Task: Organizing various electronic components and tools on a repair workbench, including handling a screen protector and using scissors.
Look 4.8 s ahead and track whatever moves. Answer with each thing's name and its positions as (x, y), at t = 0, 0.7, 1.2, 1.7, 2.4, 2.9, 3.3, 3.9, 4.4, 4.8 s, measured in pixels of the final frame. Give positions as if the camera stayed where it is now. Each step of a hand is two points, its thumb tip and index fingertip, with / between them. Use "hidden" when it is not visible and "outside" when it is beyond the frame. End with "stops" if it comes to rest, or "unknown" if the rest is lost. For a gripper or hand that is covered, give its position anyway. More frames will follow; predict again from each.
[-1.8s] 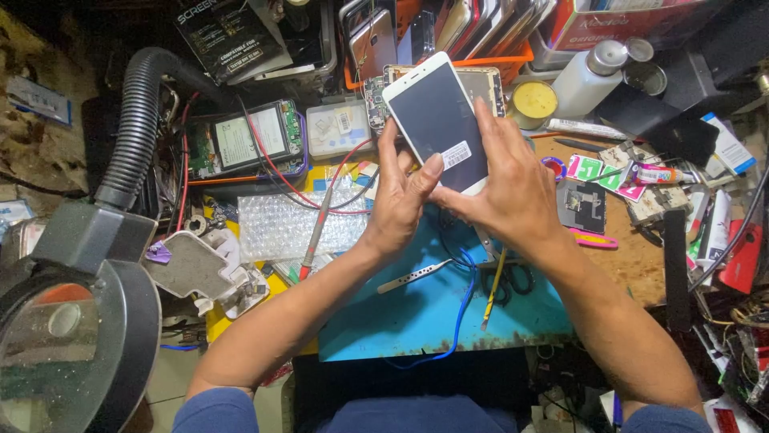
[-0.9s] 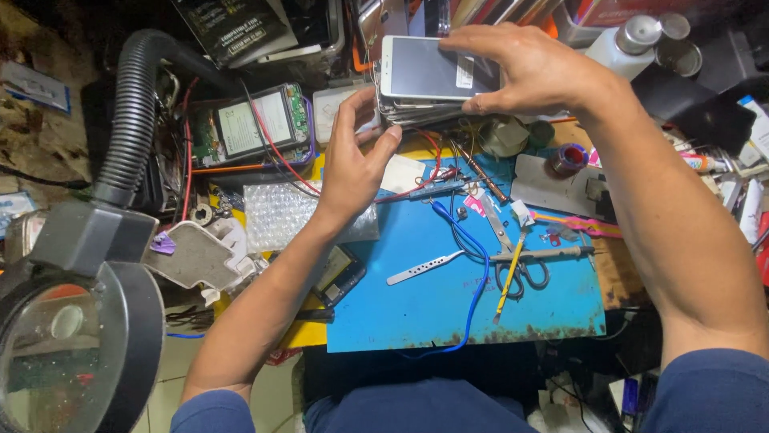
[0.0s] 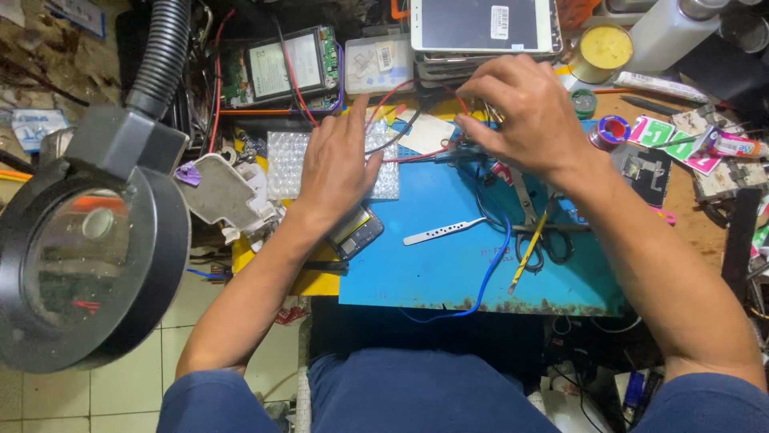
red and black test leads: (390, 135) (374, 165) (315, 210) (282, 373) (300, 297) (283, 341) (172, 247) outside (231, 408) (161, 378)
blue cable: (497, 259) (497, 259) (497, 259) (497, 259) (497, 259) (497, 259) (497, 259) (488, 276) (380, 347) (280, 344)
yellow-handled craft knife: (529, 250) (529, 250) (529, 250) (529, 250) (529, 250) (535, 210) (520, 245) (494, 306) (469, 366) hidden
left hand: (381, 153)/(364, 96) (352, 175)/(340, 140) (297, 189)/(335, 163) (242, 278)/(361, 155) (284, 263)/(311, 187) (277, 313)/(304, 243) (111, 315)/(138, 225) (174, 431)/(260, 392) (279, 388)/(319, 354) (203, 366)/(220, 371)
right hand: (461, 121)/(465, 91) (408, 123)/(409, 118) (394, 90)/(394, 100) (362, 299)/(358, 286) (484, 276)/(474, 245) (523, 208)/(522, 182) (546, 207)/(534, 186) (482, 266)/(467, 248) (398, 375)/(400, 359) (385, 216)/(362, 179)

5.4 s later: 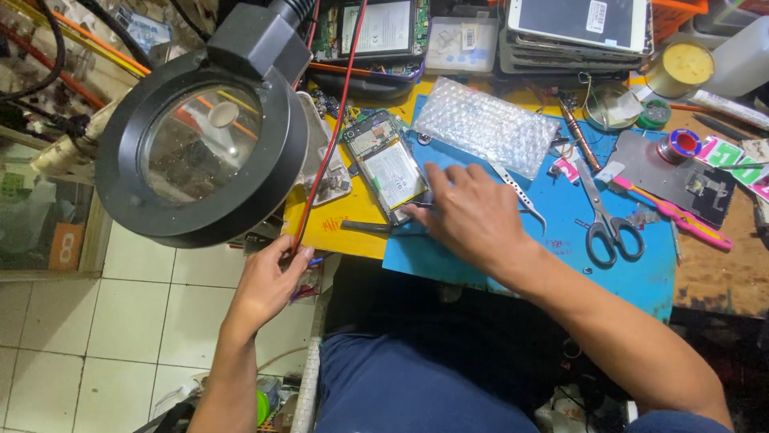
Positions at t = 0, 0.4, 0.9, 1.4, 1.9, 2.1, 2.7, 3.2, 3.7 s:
red and black test leads: (303, 223) (310, 213) (338, 131) stops
gray-blue double-ended pry tool: (456, 235) (456, 235) (456, 235) (456, 235) (456, 235) (456, 235) (456, 235) (456, 235) (486, 223)
bubble wrap pouch: (485, 127) (485, 127) (485, 127) (485, 127) (553, 93) (750, 206) outside hidden hidden
opened phone with exposed battery: (387, 166) (386, 155) (392, 44) (373, 28) stops
left hand: (311, 248)/(305, 259) (308, 249)/(305, 263) (308, 248)/(314, 228) (307, 279)/(306, 285) (453, 240)/(446, 224) (446, 258)/(438, 240) (449, 236)/(442, 223) (463, 240)/(454, 229) (471, 223)/(486, 213)
right hand: (411, 209)/(427, 168) (396, 204)/(417, 149) (415, 86)/(413, 20) (420, 68)/(427, 42) (603, 136)/(604, 127) outside outside outside (682, 303)/(698, 284)

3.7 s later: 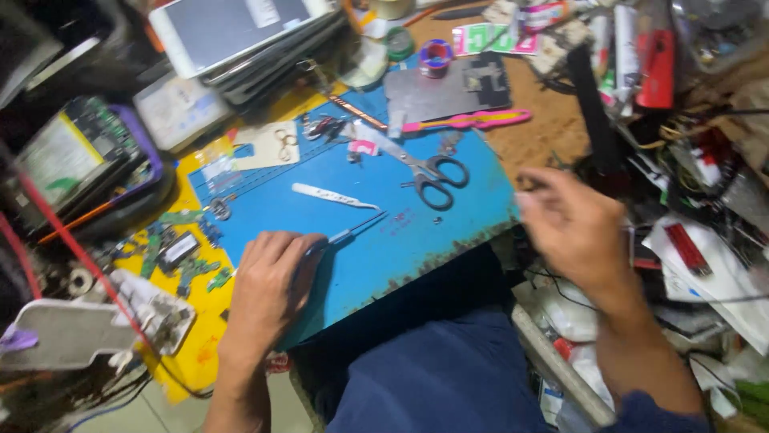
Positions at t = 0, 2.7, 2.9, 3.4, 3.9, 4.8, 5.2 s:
silver curved tweezers: (334, 196) hidden (357, 214) (316, 200) (337, 221) (272, 235) (249, 238)
gray-blue double-ended pry tool: (339, 237) (352, 217) (346, 229) (309, 203) (319, 201) (279, 242) (263, 249)
copper-colored precision screwdriver: (356, 112) (356, 112) (356, 112) (396, 121) (351, 171) (314, 291) (304, 295)
left hand: (315, 260)/(322, 240) (333, 234)/(328, 221) (331, 247)/(323, 227) (314, 218)/(321, 201) (318, 192)/(326, 187) (283, 230)/(293, 227) (271, 240)/(274, 235)
right hand: (521, 200)/(522, 175) outside (401, 142)/(398, 116) (413, 132)/(429, 132) (374, 181)/(374, 180) (294, 147)/(276, 133) (294, 151)/(282, 139)

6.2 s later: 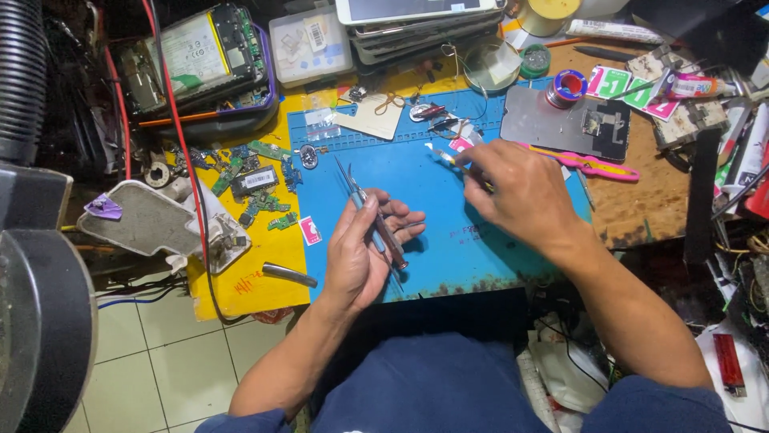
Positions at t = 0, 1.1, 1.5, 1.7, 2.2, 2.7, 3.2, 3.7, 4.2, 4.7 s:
silver curved tweezers: (363, 202) (333, 205) (364, 202) (403, 199) (411, 187) hidden hidden hidden hidden hidden
yellow-handled craft knife: (451, 160) (381, 268) (397, 255) (430, 252) (430, 246) (462, 251) hidden hidden hidden hidden
gray-blue double-ended pry tool: (365, 216) (335, 217) (362, 208) (401, 208) (408, 195) (442, 187) (415, 192) (418, 199) (404, 196) (411, 195)
copper-colored precision screwdriver: (388, 239) (363, 261) (389, 253) (428, 252) (442, 248) hidden hidden hidden hidden hidden
black-handled scissors: (525, 192) (525, 192) (512, 178) (530, 182) (485, 220) (532, 243) (485, 240) (492, 250) (477, 247) (467, 248)
pink and yellow toothbrush: (579, 162) (579, 162) (579, 162) (579, 162) (563, 155) (488, 198) (444, 234) (447, 237) (437, 232) (439, 241)
thin metal rod: (585, 190) (585, 190) (585, 190) (585, 190) (585, 190) (585, 190) (582, 175) (487, 242) (467, 228) (449, 216)
left hand: (370, 199)/(384, 196) (359, 214)/(365, 205) (382, 210)/(387, 205) (420, 208)/(427, 207) (424, 195)/(432, 198) (469, 189)/(472, 187) (445, 196)/(439, 199) (450, 204)/(446, 207) (439, 202)/(436, 200) (435, 200)/(439, 206)
right hand: (468, 178)/(462, 160) (351, 136)/(345, 127) (505, 208)/(520, 176) (512, 198)/(521, 182) (569, 165)/(569, 144) (503, 213)/(504, 205) (591, 197)/(592, 195) (508, 244)/(505, 238) (497, 232)/(485, 228) (506, 181)/(509, 171)

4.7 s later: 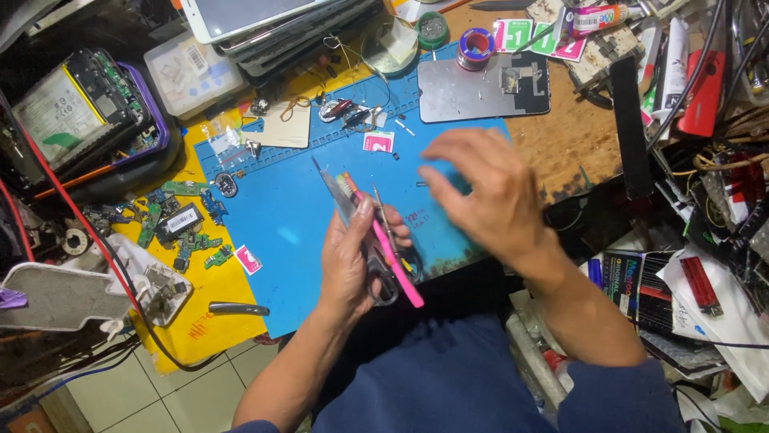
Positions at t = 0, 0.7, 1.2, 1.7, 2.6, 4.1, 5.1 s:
gray-blue double-ended pry tool: (338, 202) (290, 207) (262, 226) (266, 224) (266, 230) (239, 268) (160, 297)
black-handled scissors: (370, 259) (332, 260) (306, 271) (311, 273) (308, 276) (269, 321) (228, 356)
pink and yellow toothbrush: (382, 241) (329, 243) (303, 252) (310, 251) (313, 254) (302, 295) (227, 338)
gray and white tape scraps: (482, 147) (482, 144) (453, 168) (450, 188) hidden hidden hidden
left hand: (363, 202)/(371, 206) (326, 212)/(324, 193) (293, 224)/(297, 208) (300, 224)/(303, 208) (299, 229)/(304, 212) (282, 279)/(293, 263) (218, 317)/(226, 299)
right hand: (422, 168)/(421, 157) (491, 147)/(482, 136) (463, 170)/(453, 160) (434, 197)/(445, 191) (387, 155)/(391, 148) (388, 353)/(394, 350) (244, 252)/(264, 261)

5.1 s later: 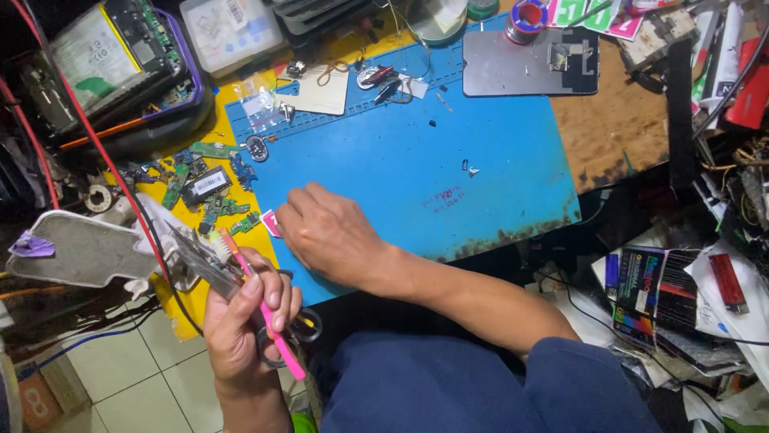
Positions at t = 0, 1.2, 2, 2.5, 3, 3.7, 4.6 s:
gray-blue double-ended pry tool: (198, 255) (288, 201) (289, 199) (291, 200) (296, 205) (294, 205) (287, 197)
black-handled scissors: (267, 319) (321, 258) (328, 256) (326, 258) (327, 261) (331, 256) (330, 248)
pink and yellow toothbrush: (260, 303) (323, 240) (327, 241) (329, 243) (330, 243) (333, 244) (318, 221)
pink numbered sticker: (270, 223) (462, 159) hidden hidden hidden hidden hidden
cream-colored card: (318, 90) (318, 90) (318, 90) (318, 90) (312, 94) (455, 78) outside
left hand: (255, 280)/(264, 262) (324, 209)/(328, 196) (326, 211)/(331, 196) (325, 211)/(332, 198) (329, 213)/(336, 199) (332, 214)/(338, 199) (324, 211)/(328, 199)
right hand: (278, 217)/(298, 228) (462, 170)/(468, 168) (419, 319)/(412, 334) (364, 90)/(359, 74) (325, 114)/(322, 80) (481, 92)/(467, 80) outside

